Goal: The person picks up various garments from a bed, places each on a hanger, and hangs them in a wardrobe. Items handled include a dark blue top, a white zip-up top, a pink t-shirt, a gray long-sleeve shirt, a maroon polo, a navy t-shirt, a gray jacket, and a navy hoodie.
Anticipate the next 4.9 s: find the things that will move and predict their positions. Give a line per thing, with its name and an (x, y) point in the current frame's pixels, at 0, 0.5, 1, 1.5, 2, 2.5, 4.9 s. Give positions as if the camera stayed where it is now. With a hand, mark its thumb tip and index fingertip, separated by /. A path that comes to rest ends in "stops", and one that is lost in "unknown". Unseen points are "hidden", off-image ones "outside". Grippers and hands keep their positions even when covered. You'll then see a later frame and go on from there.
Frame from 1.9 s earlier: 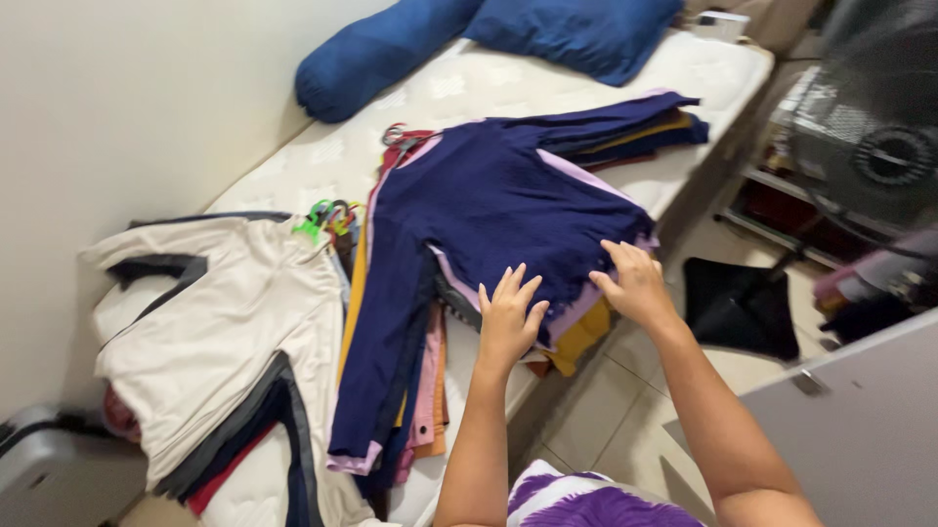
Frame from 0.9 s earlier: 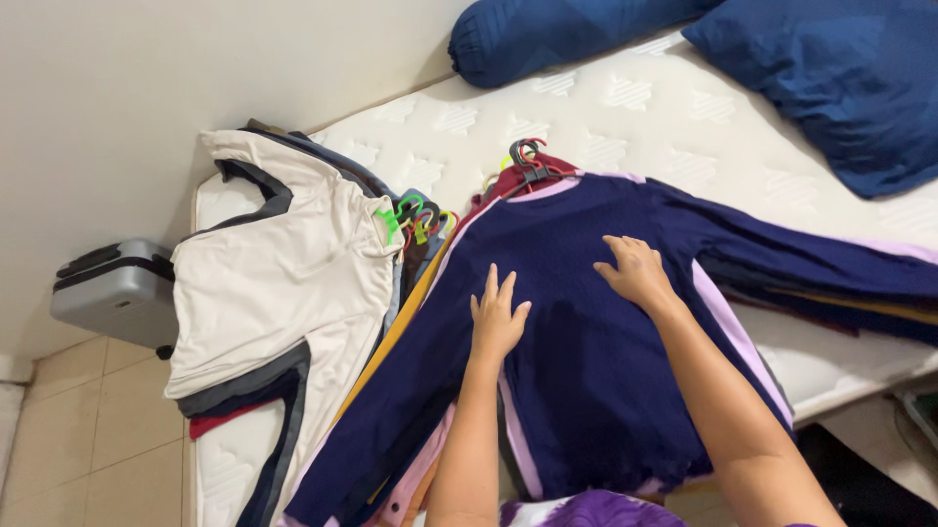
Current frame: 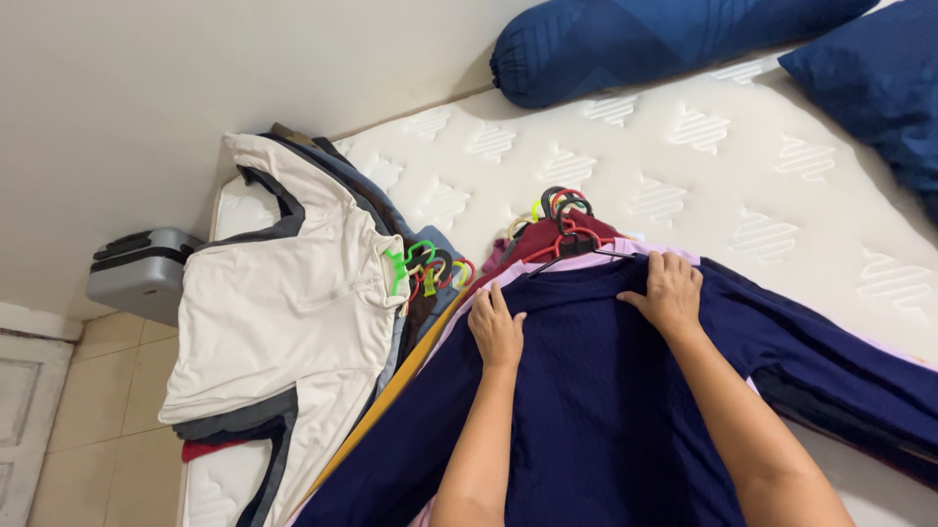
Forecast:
dark blue top on black hanger: (604, 395) (625, 453) outside outside outside outside hidden
left hand: (524, 314)/(492, 281) (518, 327)/(518, 328) (519, 463)/(521, 458) outside outside unknown
right hand: (621, 298)/(651, 256) (691, 300)/(696, 293) outside outside outside unknown

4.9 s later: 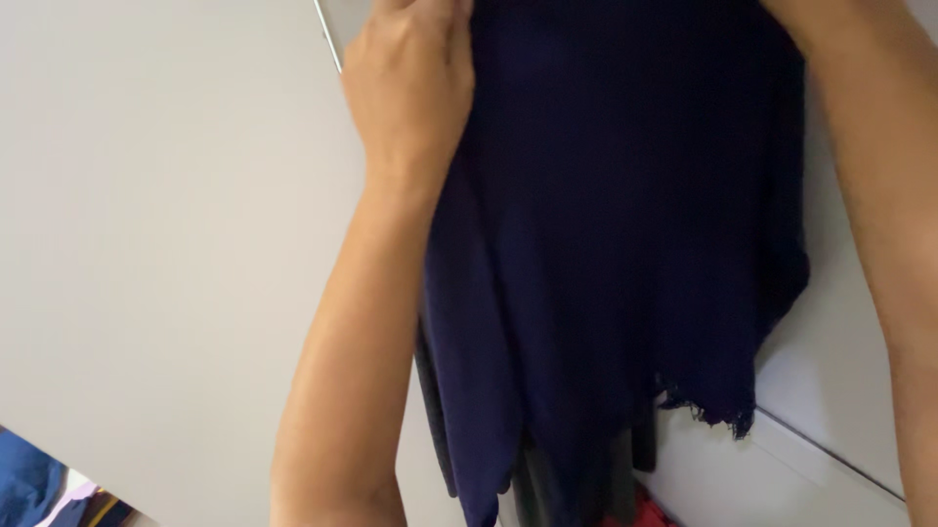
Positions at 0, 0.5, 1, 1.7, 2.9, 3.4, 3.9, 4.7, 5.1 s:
dark blue top on black hanger: (616, 198) (617, 212) (606, 241) (606, 241) hidden hidden hidden hidden hidden
left hand: (459, 1)/(453, 0) (484, 26)/(479, 23) (509, 187)/(483, 130) (488, 454)/(461, 408) outside outside unknown

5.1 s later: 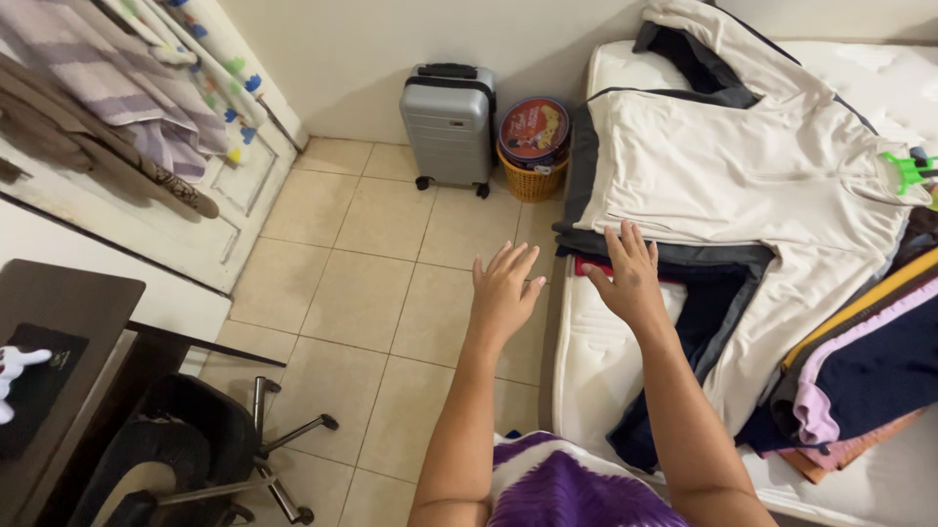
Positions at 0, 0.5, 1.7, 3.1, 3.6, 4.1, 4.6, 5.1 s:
white zip-up top on green hanger: (725, 168) (725, 168) (725, 168) (725, 168) (725, 168) (725, 168) (689, 156) (686, 101)
left hand: (541, 279)/(533, 246) (525, 266)/(519, 236) (534, 193)/(540, 168) (722, 139)/(746, 132) (751, 176)/(779, 168) (748, 182)/(782, 158) (752, 160)/(759, 159) (775, 117)/(783, 111)
right hand: (585, 267)/(608, 228) (571, 256)/(596, 217) (597, 201)/(634, 178) (744, 195)/(788, 208) (771, 214)/(805, 232) (770, 229)/(814, 241) (765, 239)/(788, 242) (797, 205)/(792, 216)

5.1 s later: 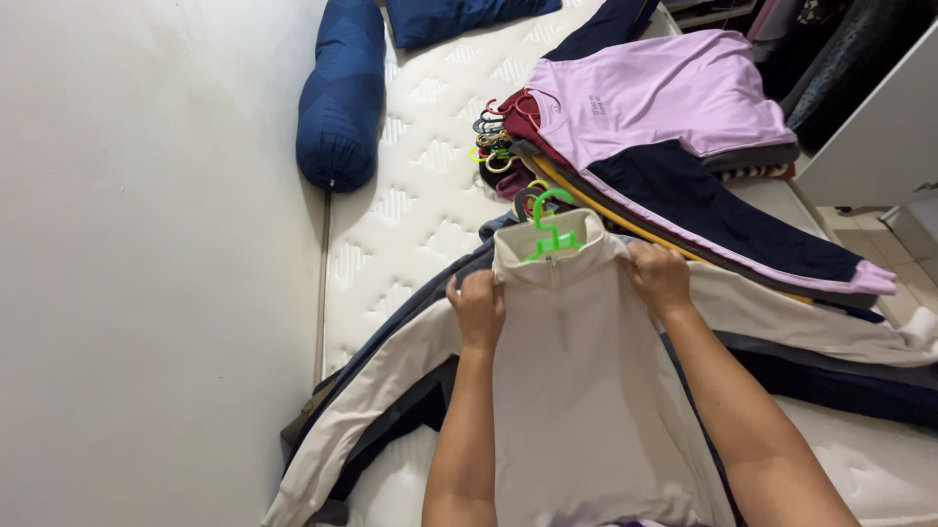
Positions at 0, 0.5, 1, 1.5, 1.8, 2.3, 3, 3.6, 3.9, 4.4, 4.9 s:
white zip-up top on green hanger: (579, 388) (655, 472) outside outside outside outside outside outside outside outside outside
left hand: (501, 282)/(495, 276) (536, 276)/(533, 272) (716, 304)/(717, 298) outside outside outside outside outside outside outside outside
right hand: (617, 257)/(632, 260) (742, 268)/(751, 261) outside outside outside outside outside outside outside outside outside

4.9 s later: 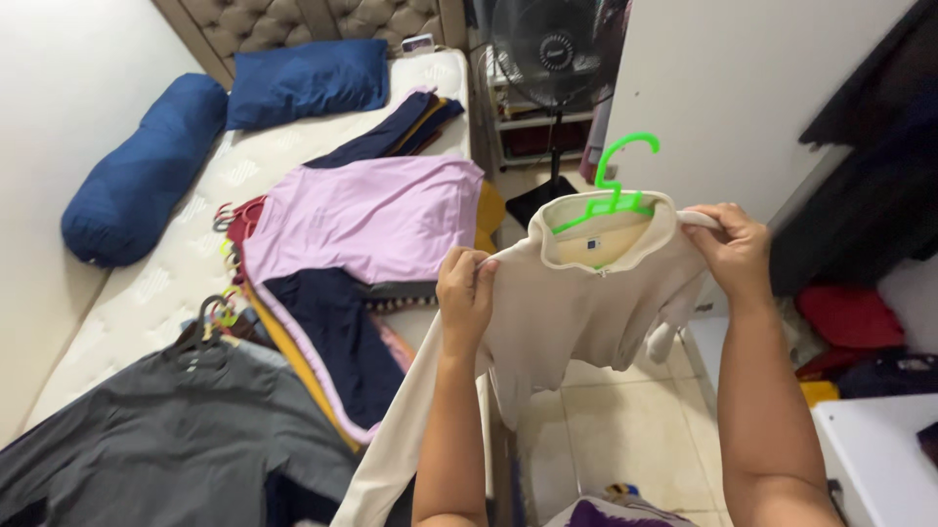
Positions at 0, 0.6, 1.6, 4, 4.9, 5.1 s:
white zip-up top on green hanger: (579, 315) (760, 231) outside hidden hidden hidden
left hand: (494, 259)/(488, 263) (697, 133)/(688, 135) outside unknown
right hand: (686, 228)/(689, 213) outside outside unknown

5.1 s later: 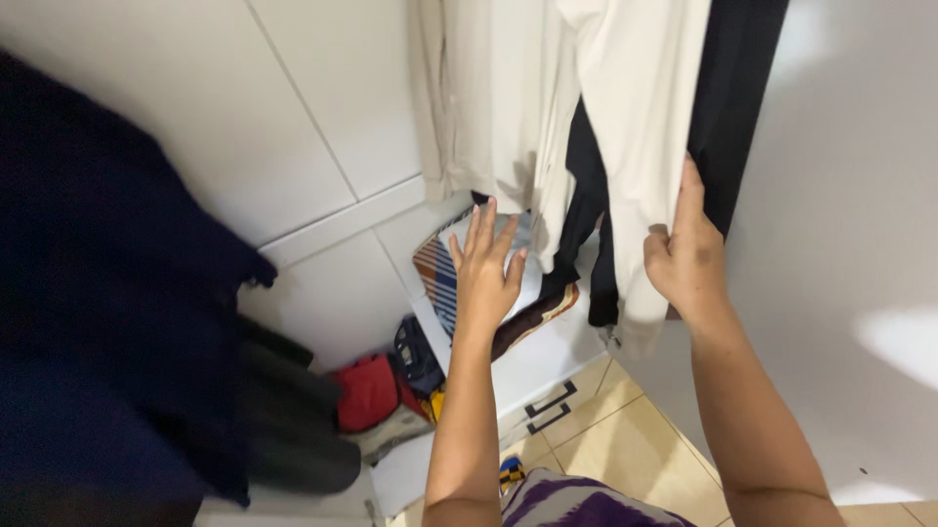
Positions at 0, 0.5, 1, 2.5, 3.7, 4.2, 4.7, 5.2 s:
left hand: (523, 251)/(517, 218) (424, 370)/(408, 341) outside/(302, 514) outside unknown
right hand: (663, 231)/(692, 154) (568, 300)/(621, 244) (430, 423)/(438, 366) outside unknown

